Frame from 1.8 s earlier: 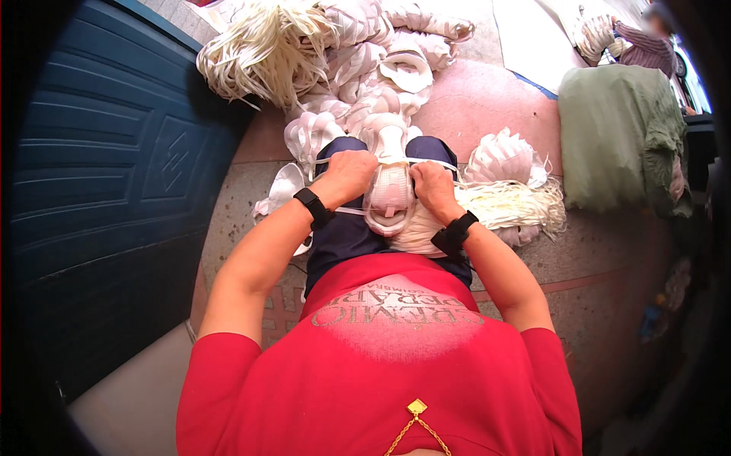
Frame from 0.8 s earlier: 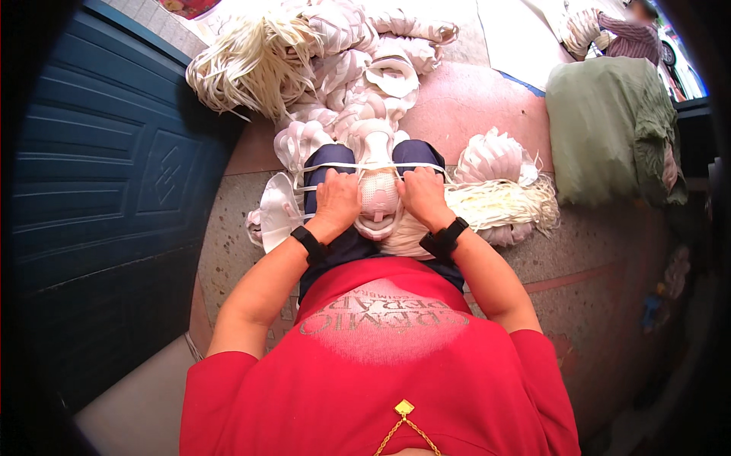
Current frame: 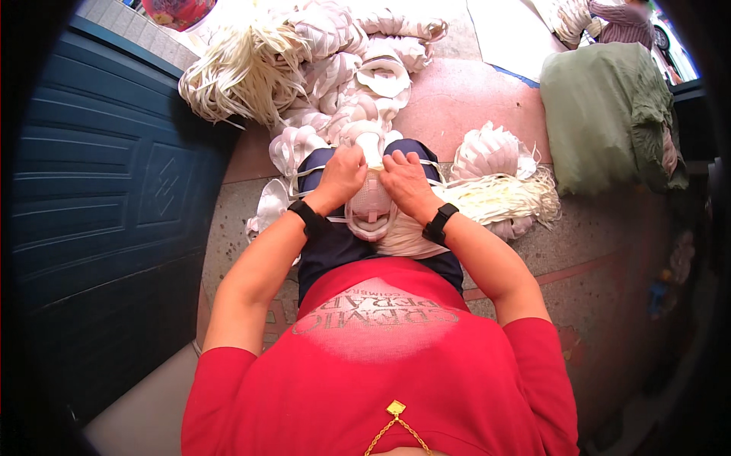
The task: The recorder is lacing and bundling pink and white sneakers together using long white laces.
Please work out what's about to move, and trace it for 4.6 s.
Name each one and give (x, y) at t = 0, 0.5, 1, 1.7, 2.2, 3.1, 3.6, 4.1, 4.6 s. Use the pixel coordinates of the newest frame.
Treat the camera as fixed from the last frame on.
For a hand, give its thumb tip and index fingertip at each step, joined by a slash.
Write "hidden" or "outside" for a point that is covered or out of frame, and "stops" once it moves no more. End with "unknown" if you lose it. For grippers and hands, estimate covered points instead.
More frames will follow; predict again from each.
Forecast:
white shoelace: (376, 169) (444, 160) (382, 176) (387, 182) (380, 181) (356, 173) (399, 175) (361, 174) (341, 175)
left hand: (362, 163)/(360, 162) (392, 171)/(392, 164) (355, 161)/(360, 152) (386, 169)/(377, 172) (349, 164)/(355, 157) (329, 176)/(325, 176) (361, 176)/(362, 174) (292, 120)/(303, 135) (238, 130)/(244, 130)
right hand: (392, 179)/(391, 178) (664, 103)/(659, 94) (463, 113)/(453, 109) (381, 193)/(392, 198) (412, 188)/(417, 188) (384, 160)/(387, 172) (655, 133)/(653, 139) (437, 155)/(440, 165) (391, 180)/(392, 181)

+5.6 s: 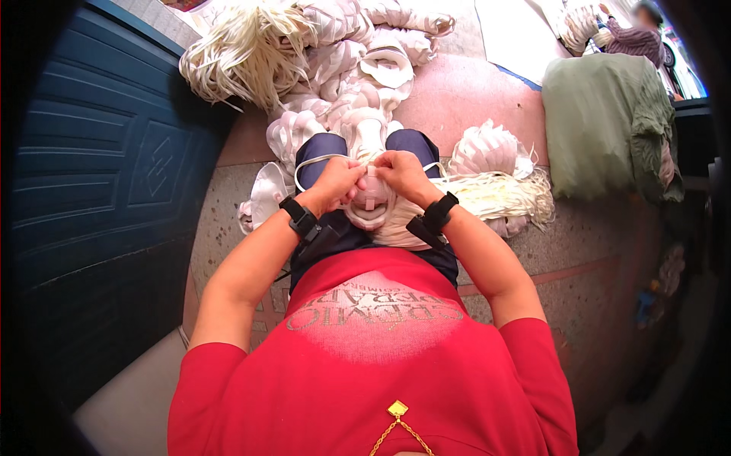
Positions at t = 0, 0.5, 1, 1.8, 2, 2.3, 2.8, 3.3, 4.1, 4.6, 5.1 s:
left hand: (364, 169)/(362, 182) (366, 169)/(366, 180) (366, 164)/(362, 175) (355, 171)/(353, 174) (355, 170)/(355, 173) (357, 166)/(354, 170) (359, 167)/(354, 171) (373, 168)/(373, 176) (309, 125)/(315, 133) (208, 119)/(213, 120) (326, 144)/(326, 149)
right hand: (379, 171)/(378, 164) (378, 166)/(377, 160) (384, 168)/(386, 162) (379, 146)/(381, 150) (378, 151)/(378, 152) (373, 150)/(376, 152) (372, 152)/(376, 152) (373, 111)/(374, 85) (462, 167)/(456, 164) (520, 162)/(518, 157) (385, 167)/(373, 151)

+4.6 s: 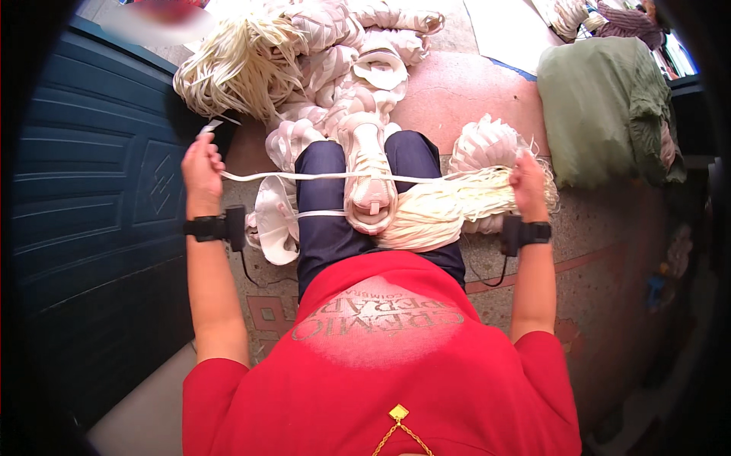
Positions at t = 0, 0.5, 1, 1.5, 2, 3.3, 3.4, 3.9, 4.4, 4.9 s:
white shoelace: (370, 176) (357, 175) (380, 163) (377, 160) (370, 169) stops
left hand: (205, 136)/(210, 136) (323, 153)/(325, 157) (379, 168)/(377, 169) (377, 162)/(373, 157) (298, 100)/(304, 107) (341, 180)/(339, 181) (341, 179)/(339, 181) (346, 177)/(342, 179) (350, 178)/(345, 180) (357, 189)/(348, 187)
right hand: (519, 155)/(517, 151) (385, 171)/(371, 156) (392, 168)/(391, 151) (379, 163)/(371, 155) (383, 169)/(377, 159) (397, 181)/(400, 182) (395, 180)/(398, 181) (400, 182)/(401, 182) (395, 176)/(403, 176) (390, 187)/(405, 185)

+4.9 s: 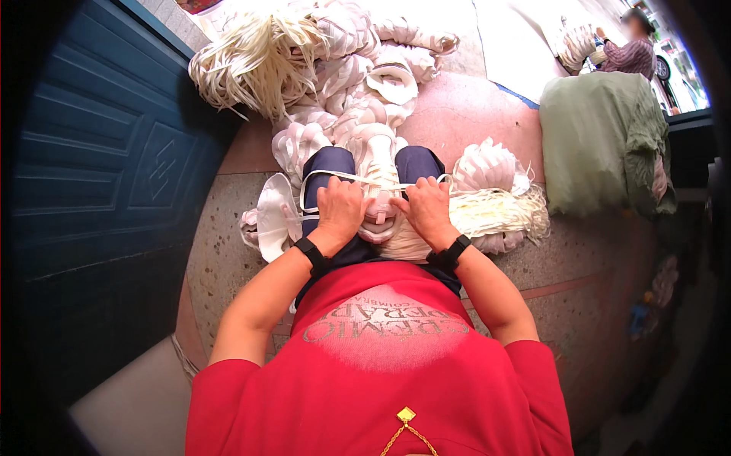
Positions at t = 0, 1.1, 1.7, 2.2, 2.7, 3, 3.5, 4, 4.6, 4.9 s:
white shoelace: (379, 184) (413, 171) (392, 166) (413, 186) (378, 183) (381, 181) (400, 179) (393, 181) (379, 186) (379, 186)
left hand: (367, 197)/(357, 194) (405, 169)/(403, 147) (411, 149)/(400, 135) (379, 160)/(383, 148) (352, 184)/(351, 181) (350, 188)/(347, 188) (372, 170)/(373, 159) (324, 96)/(331, 99) (347, 197)/(345, 196) (346, 195)/(343, 194)
right hand: (398, 198)/(412, 198) (398, 202)/(399, 196) (414, 174)/(412, 175) (548, 143)/(531, 141) (373, 198)/(367, 205) (367, 197)/(368, 194) (521, 115)/(507, 124) (529, 110)/(521, 113) (415, 194)/(416, 200) (413, 195)/(414, 198)

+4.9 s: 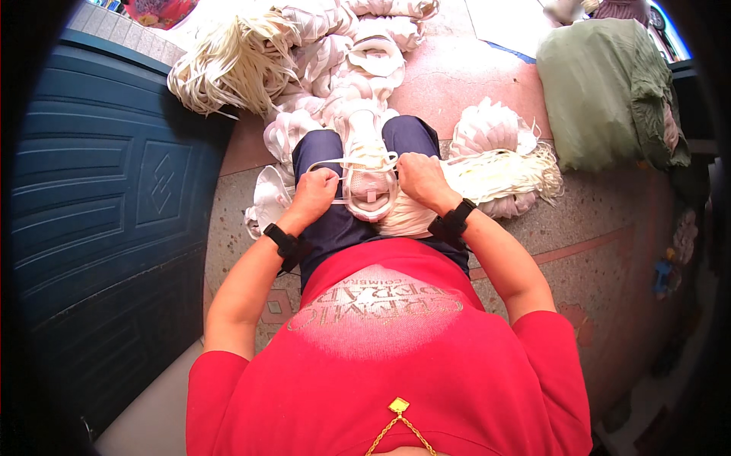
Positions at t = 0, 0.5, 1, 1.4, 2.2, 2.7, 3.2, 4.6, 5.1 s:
pink and white sneaker upper: (270, 197) (270, 197) (270, 197) (270, 197) (270, 197) (270, 197) (246, 203) (357, 169) (372, 187)
left hand: (335, 177)/(334, 176) (340, 175)/(337, 178) (345, 175)/(342, 181) (348, 178)/(341, 177) (364, 150)/(361, 149) (264, 192)/(255, 183) (231, 195)/(224, 203) (356, 232)/(357, 201) (361, 240)/(365, 224)
right hand: (405, 167)/(407, 170) (398, 171)/(401, 174) (398, 170)/(400, 174) (392, 176)/(397, 173) (383, 144)/(386, 146) (415, 189)/(417, 186) (411, 194)/(417, 194) (403, 151)/(392, 157) (470, 180)/(462, 175)

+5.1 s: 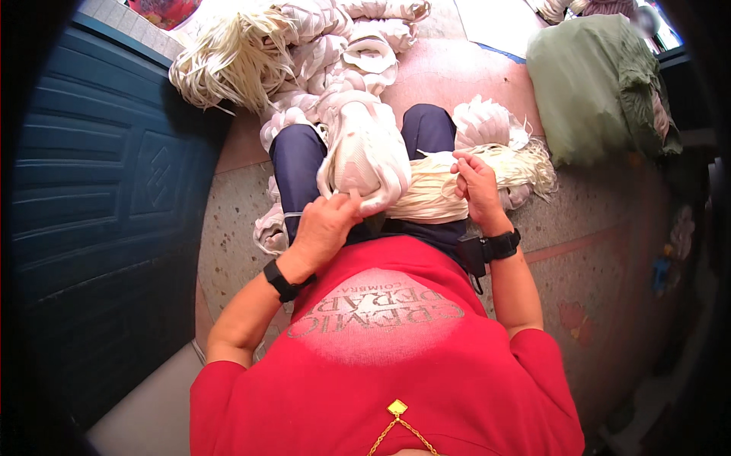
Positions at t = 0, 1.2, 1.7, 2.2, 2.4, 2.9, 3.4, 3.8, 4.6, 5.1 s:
pink and white sneaker upper: (363, 157) (344, 141) (354, 141) (360, 152) stops
white shoelace: hidden hidden (506, 98) (460, 138) (404, 123) (373, 130) (370, 132) (372, 123) (366, 124) (355, 116)
left hand: (353, 220)/(357, 202) (342, 180)/(343, 169) (354, 184)/(356, 173) (360, 206)/(361, 196) (342, 180)/(347, 162) (368, 127)/(369, 138) (378, 138)/(376, 145) (357, 128)/(353, 119) (361, 124)/(356, 124) (354, 122)/(349, 119)
right hand: (461, 159)/(453, 155) (416, 226)/(399, 191) (512, 92)/(511, 83) (472, 116)/(464, 110) (423, 133)/(418, 120) (379, 128)/(375, 135) (375, 123)/(370, 134) (386, 117)/(380, 120) (376, 123)/(378, 123) (365, 122)/(361, 115)

